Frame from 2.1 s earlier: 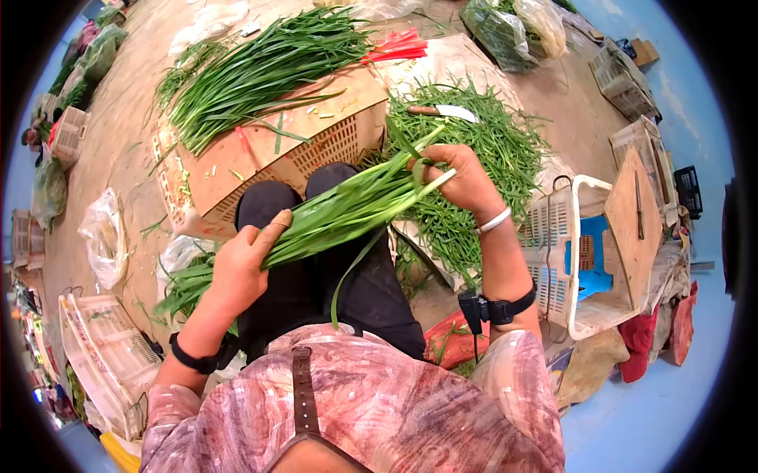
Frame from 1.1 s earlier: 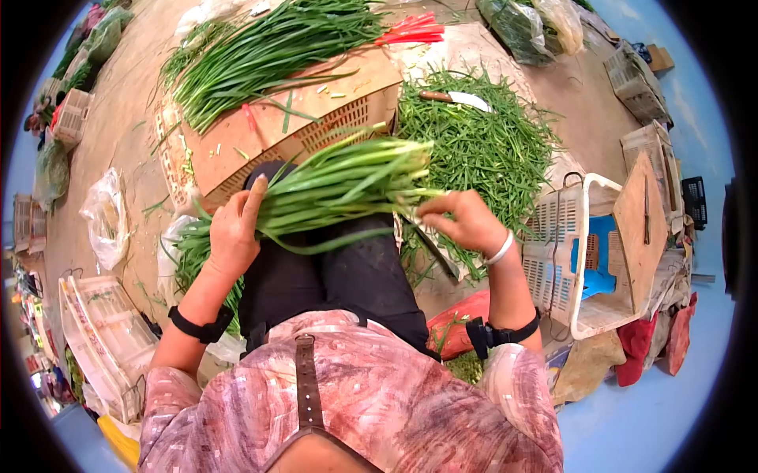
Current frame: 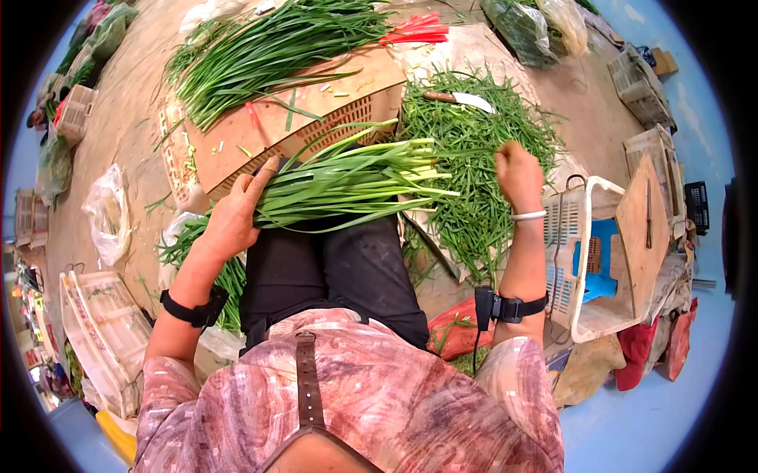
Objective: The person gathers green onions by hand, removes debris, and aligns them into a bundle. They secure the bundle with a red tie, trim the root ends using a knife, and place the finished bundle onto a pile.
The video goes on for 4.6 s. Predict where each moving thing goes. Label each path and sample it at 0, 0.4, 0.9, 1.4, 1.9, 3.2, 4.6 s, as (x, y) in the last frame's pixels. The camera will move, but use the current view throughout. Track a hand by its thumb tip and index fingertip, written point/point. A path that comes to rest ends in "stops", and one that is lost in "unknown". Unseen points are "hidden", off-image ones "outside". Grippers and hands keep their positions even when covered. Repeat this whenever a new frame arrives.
right hand: (495, 150)/(499, 148) (418, 160)/(412, 152) (413, 194)/(414, 186) (486, 160)/(489, 155) (410, 180)/(407, 175) (398, 194)/(408, 185) (490, 183)/(491, 171)

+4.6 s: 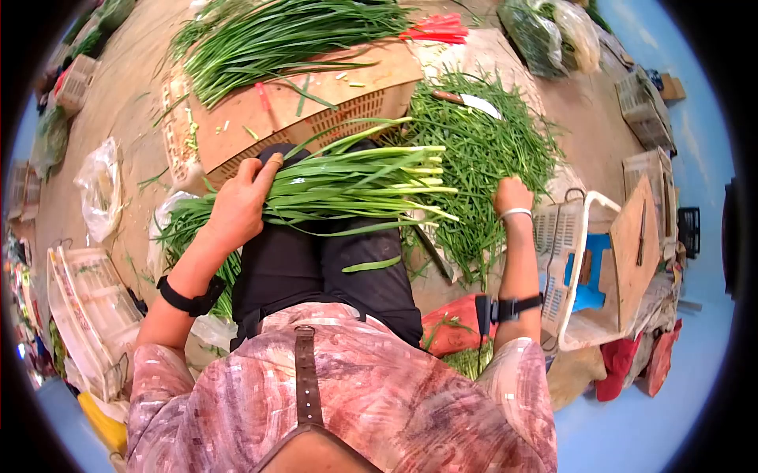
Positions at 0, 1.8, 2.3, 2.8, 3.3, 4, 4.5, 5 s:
handful of green onions: (322, 187) (416, 163) (459, 131) (316, 61) (285, 73) (285, 74) (290, 80) (309, 83)
left hand: (255, 197)/(278, 153) (333, 72)/(533, 4) (345, 173)/(380, 114) (277, 132)/(341, 110) (302, 133)/(333, 121) (301, 141)/(325, 131) (304, 155)/(329, 155) (328, 154)/(349, 151)
right hand: (494, 188)/(496, 177) (428, 19)/(421, 2) (507, 71)/(479, 51) outside/(311, 16) (315, 74)/(317, 51) outside (308, 97)/(280, 123) (345, 98)/(361, 93)

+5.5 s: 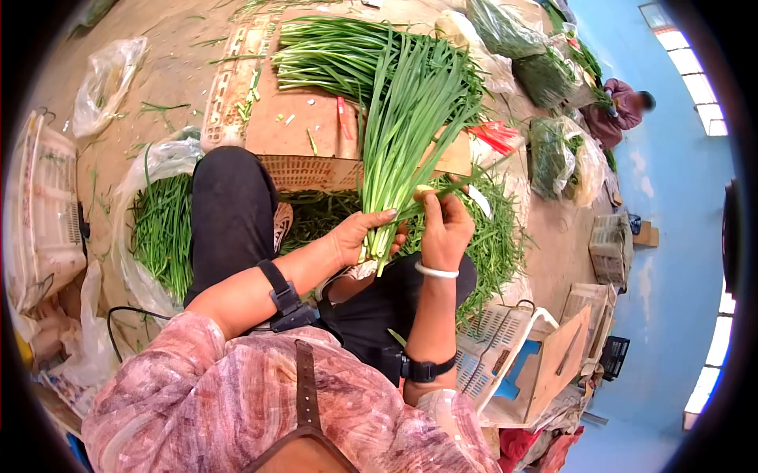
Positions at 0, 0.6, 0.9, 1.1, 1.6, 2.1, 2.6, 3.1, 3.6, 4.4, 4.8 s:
handful of green onions: (405, 140) (401, 138) (412, 146) (409, 162) (499, 47) (498, 23) (503, 189) (394, 267) (336, 236) (360, 41) (380, 39)
large bundle of green onions: (355, 59) (355, 59) (355, 59) (355, 59) (355, 59) (355, 59) (355, 59) (355, 59) (355, 59) (355, 59) (360, 31)
left hand: (391, 210)/(402, 217) (387, 210)/(397, 217) (393, 213)/(410, 222) (381, 234)/(398, 248) (472, 92)/(472, 25) (479, 75)/(468, 30) (425, 182)/(440, 121) (351, 238)/(355, 226) (305, 205)/(303, 195) (355, 12)/(332, 21) (323, 77)/(329, 23)
right hand: (427, 194)/(422, 192) (550, 263)/(539, 243) (448, 210)/(418, 201) (422, 192)/(369, 172) (423, 96)/(431, 68) (405, 75)/(432, 52) (476, 169)/(487, 146) (373, 331)/(374, 295) (335, 255)/(358, 178) (357, 45)/(352, 35) (354, 49)/(354, 41)

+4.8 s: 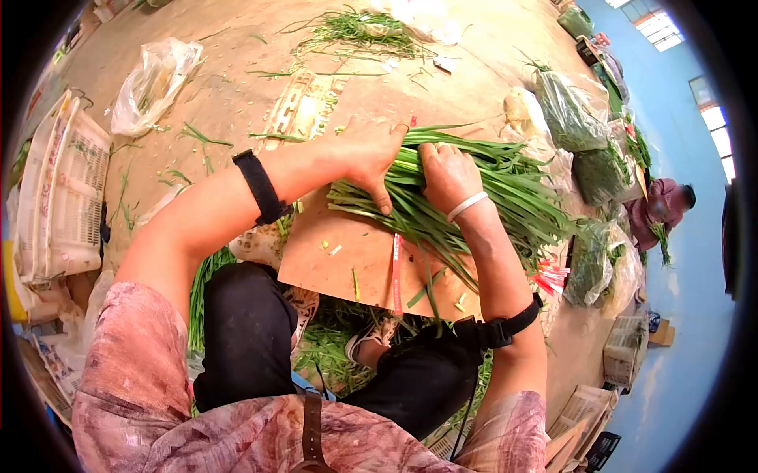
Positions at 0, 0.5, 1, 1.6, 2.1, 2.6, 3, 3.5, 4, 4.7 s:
large bundle of green onions: (450, 192) (446, 190) (448, 208) (448, 206) (445, 195) (454, 200) (459, 204) (457, 205) (447, 202) (443, 202)
red tie: (397, 263) (397, 263) (397, 263) (397, 263) (392, 249) (397, 252) (396, 248) (414, 189) stops
left hand: (384, 200)/(404, 121) (381, 196)/(403, 127) (375, 229)/(421, 140) (390, 202)/(425, 143) (386, 200)/(413, 146) (401, 196)/(426, 147) (395, 200)/(422, 153) (390, 198)/(417, 154) (420, 157)/(416, 153) (427, 137)/(423, 144)
right hand: (428, 168)/(431, 157) (410, 143)/(423, 137) (409, 195)/(430, 148) (414, 193)/(420, 152) (414, 118)/(423, 116) (424, 155)/(423, 151) (402, 276)/(396, 262) (428, 156)/(428, 156) (425, 152)/(424, 156) (418, 171)/(423, 162)

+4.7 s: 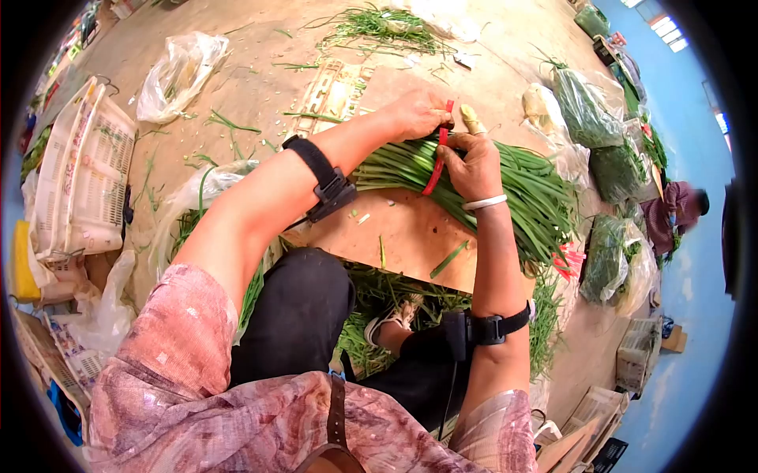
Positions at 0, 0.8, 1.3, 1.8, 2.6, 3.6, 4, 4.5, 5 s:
large bundle of green onions: (464, 177) (471, 179) (464, 181) (468, 175) (478, 169) (451, 165) (456, 166) stops
red tie: (439, 161) (428, 166) (419, 164) (437, 166) (465, 163) (419, 155) (429, 154) (434, 163) (432, 161)
left hand: (449, 117)/(445, 124) (446, 136)/(455, 135) (441, 127)/(446, 133) (362, 97)/(373, 95) (281, 96)/(310, 90) (326, 94)/(353, 95) (356, 74)/(360, 71) (415, 134)/(439, 105) (427, 130)/(433, 109)
right hand: (442, 146)/(445, 139) (446, 147)/(447, 138) (444, 141)/(444, 132) (455, 136)/(455, 132) (475, 133)/(474, 125) (427, 124)/(426, 121) (434, 126)/(434, 123) (439, 133)/(439, 128) (438, 131)/(438, 126)

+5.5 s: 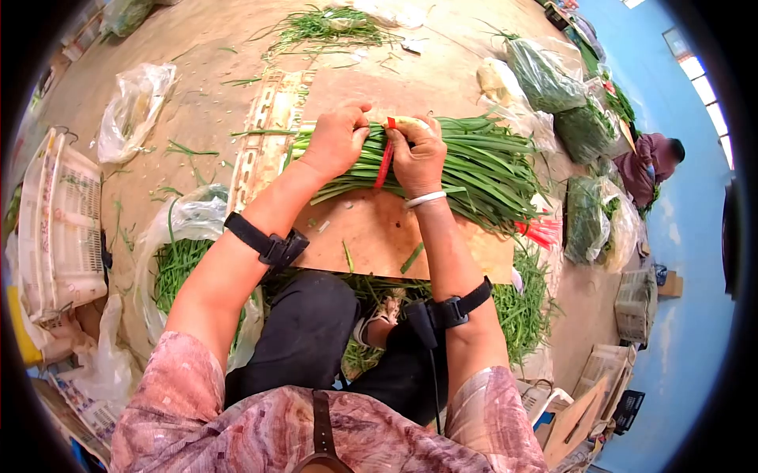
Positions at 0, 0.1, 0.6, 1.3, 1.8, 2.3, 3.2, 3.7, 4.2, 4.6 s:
red tie: (386, 158) (386, 156) (389, 155) (376, 158) (382, 149) (383, 152) (380, 162) (381, 178) stops
left hand: (364, 126)/(364, 123) (363, 124)/(365, 121) (373, 120)/(387, 112) (375, 108)/(381, 109) (366, 112)/(370, 114) (383, 129)/(378, 113) (377, 119)/(378, 114) (371, 110)/(377, 105) (367, 117)/(370, 115) (364, 115)/(368, 114)
right hand: (390, 129)/(393, 122) (391, 128)/(393, 122) (392, 126)/(394, 120) (374, 130)/(374, 122) (379, 117)/(380, 113) (377, 113)/(381, 112) (376, 126)/(374, 121) (380, 131)/(381, 125) (382, 132)/(383, 130) (376, 127)/(380, 126)

